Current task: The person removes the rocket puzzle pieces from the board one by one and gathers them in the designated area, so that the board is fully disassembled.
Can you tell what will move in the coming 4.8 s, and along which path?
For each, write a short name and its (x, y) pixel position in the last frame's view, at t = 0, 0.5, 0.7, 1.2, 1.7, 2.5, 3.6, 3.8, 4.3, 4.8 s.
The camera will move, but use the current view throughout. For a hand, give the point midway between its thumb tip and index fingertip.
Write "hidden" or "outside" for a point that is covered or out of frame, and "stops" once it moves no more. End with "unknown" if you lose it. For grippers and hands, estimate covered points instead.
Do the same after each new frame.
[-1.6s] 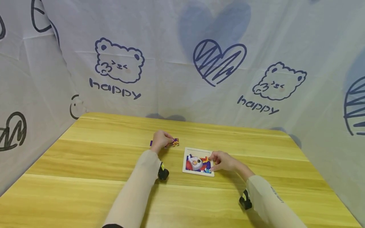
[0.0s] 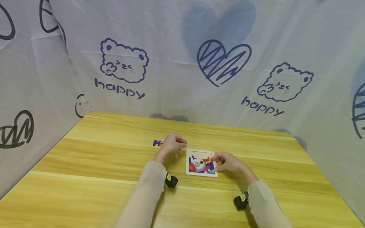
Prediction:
left hand: (185, 143) (187, 148) (189, 150) (190, 156) (191, 157) (191, 157) (190, 155) (190, 153) stops
right hand: (210, 162) (210, 162) (210, 162) (209, 162) (206, 163) (204, 164) (203, 164) (203, 164) (202, 166) (202, 167)

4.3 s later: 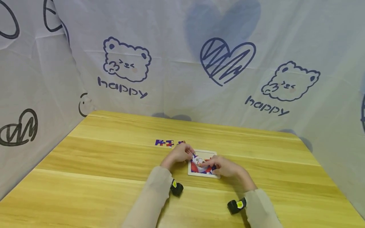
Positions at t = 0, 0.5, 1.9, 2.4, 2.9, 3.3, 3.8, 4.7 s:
purple and white edge puzzle piece: (194, 158) (195, 156) (167, 151) (161, 151) (159, 151) stops
left hand: (192, 154) (192, 151) (166, 143) (160, 144) (158, 144) (157, 144) (158, 140) (182, 144)

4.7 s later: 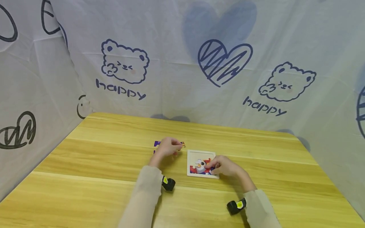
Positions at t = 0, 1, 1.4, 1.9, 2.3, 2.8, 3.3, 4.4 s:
white center puzzle piece with round window: (201, 163) (201, 163) (201, 164) (201, 163) (202, 163) (202, 163) (201, 159) (181, 152)
left hand: (181, 145) (197, 159) (198, 161) (198, 160) (199, 159) (198, 158) (198, 153) (178, 148)

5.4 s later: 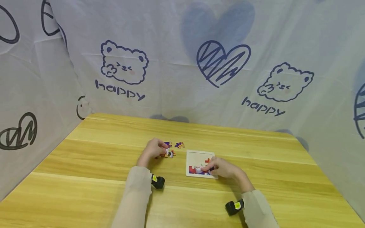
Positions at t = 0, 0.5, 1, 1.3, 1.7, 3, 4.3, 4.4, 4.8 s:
left hand: (167, 149) (166, 148) (167, 147) (172, 146) (182, 150) (205, 159) (205, 158) stops
right hand: (203, 167) (204, 168) (204, 168) (205, 168) (206, 169) (209, 169) (211, 163) stops

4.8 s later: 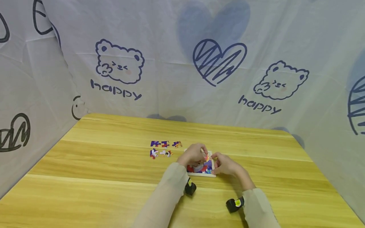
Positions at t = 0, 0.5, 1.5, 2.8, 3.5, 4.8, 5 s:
orange and purple edge puzzle piece: (208, 160) (208, 160) (192, 154) (178, 153) (177, 152) hidden hidden
left hand: (204, 155) (203, 154) (190, 148) (177, 148) (175, 148) (183, 153) (185, 155)

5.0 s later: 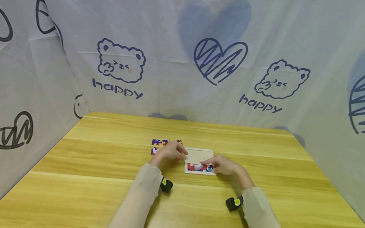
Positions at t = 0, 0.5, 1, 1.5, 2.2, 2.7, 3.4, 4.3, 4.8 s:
red and white corner puzzle piece: (191, 167) (191, 167) (191, 167) (191, 167) (192, 167) (190, 164) (175, 157) (155, 160) (154, 161)
left hand: (186, 154) (186, 160) (187, 162) (187, 162) (188, 161) (187, 157) (173, 151) (153, 154) (153, 155)

